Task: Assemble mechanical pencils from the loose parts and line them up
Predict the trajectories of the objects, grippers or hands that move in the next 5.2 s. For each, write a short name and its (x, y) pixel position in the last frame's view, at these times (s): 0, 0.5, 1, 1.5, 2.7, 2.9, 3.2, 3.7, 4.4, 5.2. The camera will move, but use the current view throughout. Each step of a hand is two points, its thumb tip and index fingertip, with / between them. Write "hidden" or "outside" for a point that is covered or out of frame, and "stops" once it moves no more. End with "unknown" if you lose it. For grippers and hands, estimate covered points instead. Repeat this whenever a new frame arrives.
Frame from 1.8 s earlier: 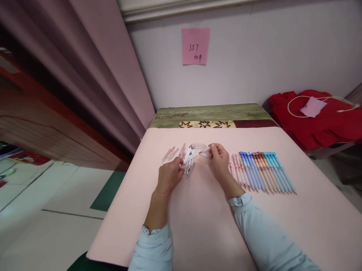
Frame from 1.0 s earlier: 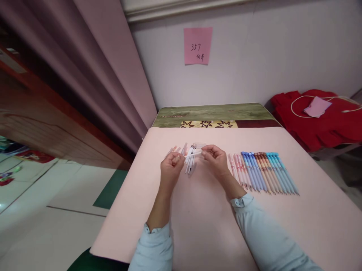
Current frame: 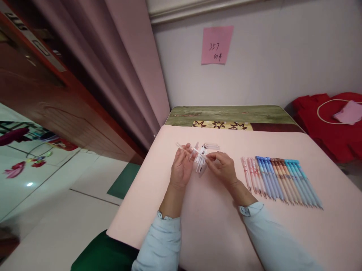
pink mechanical pencil: (189, 151) (189, 152) (196, 153) (195, 154) (195, 153) (196, 153) (195, 154) (196, 154) (194, 152) (309, 232)
left hand: (184, 149)/(185, 148) (183, 149)/(183, 148) (193, 152)/(191, 150) (194, 152)/(192, 148) (192, 151)/(190, 147) (192, 151)/(190, 147) (193, 151)/(191, 148) (193, 151)/(191, 148) (195, 150)/(192, 146) (211, 198)/(209, 194)
right hand: (207, 160)/(207, 159) (206, 162)/(206, 161) (208, 158)/(208, 157) (210, 155)/(210, 159) (208, 158)/(209, 159) (207, 158)/(208, 157) (208, 157)/(208, 161) (204, 160)/(208, 156) (204, 156)/(208, 162) (323, 257)/(317, 256)

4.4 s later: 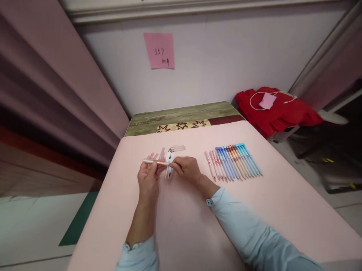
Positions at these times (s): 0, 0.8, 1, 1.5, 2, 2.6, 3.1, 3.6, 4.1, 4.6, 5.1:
pink mechanical pencil: (157, 163) (254, 199) (253, 202) (206, 181) (209, 164) (209, 165) (210, 169) stops
left hand: (157, 161)/(155, 157) (180, 205)/(179, 201) (180, 205)/(179, 201) (179, 206)/(178, 202) (178, 206)/(179, 203) (178, 208)/(179, 205) (180, 207)/(179, 203) (181, 206)/(180, 202) (183, 208)/(180, 203) (183, 207)/(182, 205) (179, 205)/(178, 203)
right hand: (170, 164)/(175, 168) (267, 217)/(265, 217) (267, 221)/(264, 220) (217, 192)/(216, 194) (214, 170)/(216, 168) (212, 172)/(216, 170) (267, 167)/(266, 166) (276, 170)/(271, 170) (274, 170)/(269, 170) (223, 178)/(220, 176) (182, 171)/(180, 172)

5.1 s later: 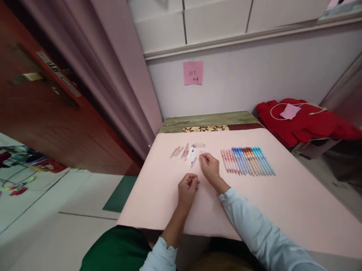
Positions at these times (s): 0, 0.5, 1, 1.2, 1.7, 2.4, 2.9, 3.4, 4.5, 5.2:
pink mechanical pencil: hidden hidden hidden hidden (178, 154) (183, 157) (184, 158) (186, 163) (191, 163) (191, 163)
translucent pencil grip section: (204, 155) (204, 155) (204, 155) (202, 155) (201, 156) (200, 152) (200, 155) (201, 152) (212, 151) (211, 149)
thin white refill: hidden hidden hidden hidden hidden hidden hidden (190, 157) (199, 153) (201, 154)
left hand: (198, 178)/(197, 178) (174, 157)/(175, 155) (186, 160)/(184, 159) (184, 160)/(184, 160) (180, 154)/(177, 155) (178, 151)/(178, 154) (186, 158)/(184, 155) (186, 163)/(186, 163) (190, 159)/(191, 158) (192, 160)/(193, 160)
right hand: (202, 156)/(200, 159) (206, 156)/(204, 155) (206, 156)/(205, 155) (207, 157)/(206, 156) (207, 157)/(206, 157) (202, 150)/(199, 151) (201, 151)/(201, 153) (202, 150)/(203, 151) (219, 144)/(216, 150) (217, 145)/(215, 151)

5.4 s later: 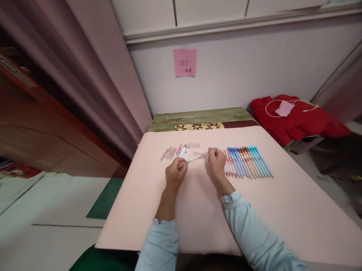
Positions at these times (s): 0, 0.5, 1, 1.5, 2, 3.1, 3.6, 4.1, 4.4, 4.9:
pink mechanical pencil: (182, 165) (173, 162) (173, 166) (174, 165) (177, 161) stops
translucent pencil grip section: (205, 154) (184, 167) (183, 169) (184, 168) (185, 165) (183, 164) stops
thin white refill: (194, 159) (178, 164) hidden hidden hidden hidden hidden hidden hidden hidden
left hand: (186, 163)/(185, 163) (176, 157)/(174, 160) (160, 160)/(159, 159) (161, 159)/(162, 160) (171, 156)/(170, 156) (173, 157)/(173, 158) (174, 157)/(173, 158) stops
right hand: (210, 148)/(210, 157) (183, 171)/(183, 168) (186, 171)/(185, 172) (187, 171)/(186, 171) (184, 166)/(187, 163) (184, 164)/(187, 166) (183, 165)/(185, 165) (184, 165)/(186, 170) (184, 164)/(185, 172) (183, 167)/(183, 166)

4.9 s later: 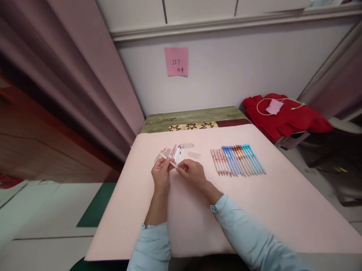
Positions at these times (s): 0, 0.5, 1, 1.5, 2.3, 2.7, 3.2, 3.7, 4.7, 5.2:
pink mechanical pencil: (170, 162) (215, 135) (214, 138) stops
pink pencil barrel: hidden hidden hidden hidden hidden (172, 151) (172, 151) (183, 149) (159, 150) (159, 149)
left hand: (170, 158)/(168, 159) (169, 156)/(171, 159) (172, 157)/(173, 160) (169, 158)/(170, 160) (164, 154)/(165, 154) (170, 155)/(170, 156) (173, 157)/(172, 160) (180, 153)/(182, 153) (156, 149)/(159, 151) (159, 148)/(162, 151)
right hand: (178, 169)/(178, 168) (219, 143)/(219, 145) (219, 144)/(219, 143) (219, 140)/(215, 139) (194, 151)/(192, 151) (196, 149)/(194, 151) (196, 150)/(194, 151) (188, 148)/(187, 140) (194, 145)/(192, 146) (182, 159)/(184, 160)

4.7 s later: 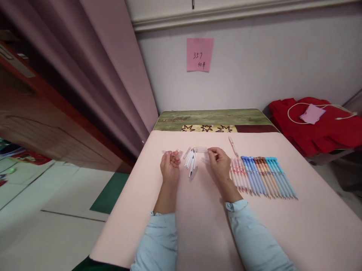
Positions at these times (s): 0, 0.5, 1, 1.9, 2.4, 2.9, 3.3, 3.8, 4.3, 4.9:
pink pencil barrel: (171, 152) (172, 152) (180, 154) (179, 155) (180, 155) (178, 155) (174, 155) (169, 156) (171, 156) (174, 155)
translucent pencil grip section: (206, 158) hidden hidden (205, 161) (197, 164) (203, 162) (203, 159) (200, 153) (199, 154) (196, 156)
thin white refill: hidden hidden hidden (196, 159) (194, 159) (197, 157) (197, 159) (179, 153) (183, 154) (186, 155)
left hand: (169, 151)/(172, 153) (173, 150)/(175, 154) (183, 153)/(182, 153) (182, 154)/(181, 154) (183, 155)/(182, 154) (185, 154)/(183, 155) (200, 164)/(200, 159) (173, 151)/(176, 152) (176, 151)/(179, 152) (180, 152)/(182, 153)
right hand: (211, 152)/(208, 152) (195, 165)/(197, 166) (198, 162)/(198, 163) (210, 165)/(210, 165) (197, 164)/(199, 162) (204, 165)/(206, 165) (200, 163)/(204, 169) (202, 157)/(203, 153) (201, 157)/(201, 155) (198, 157)/(198, 156)

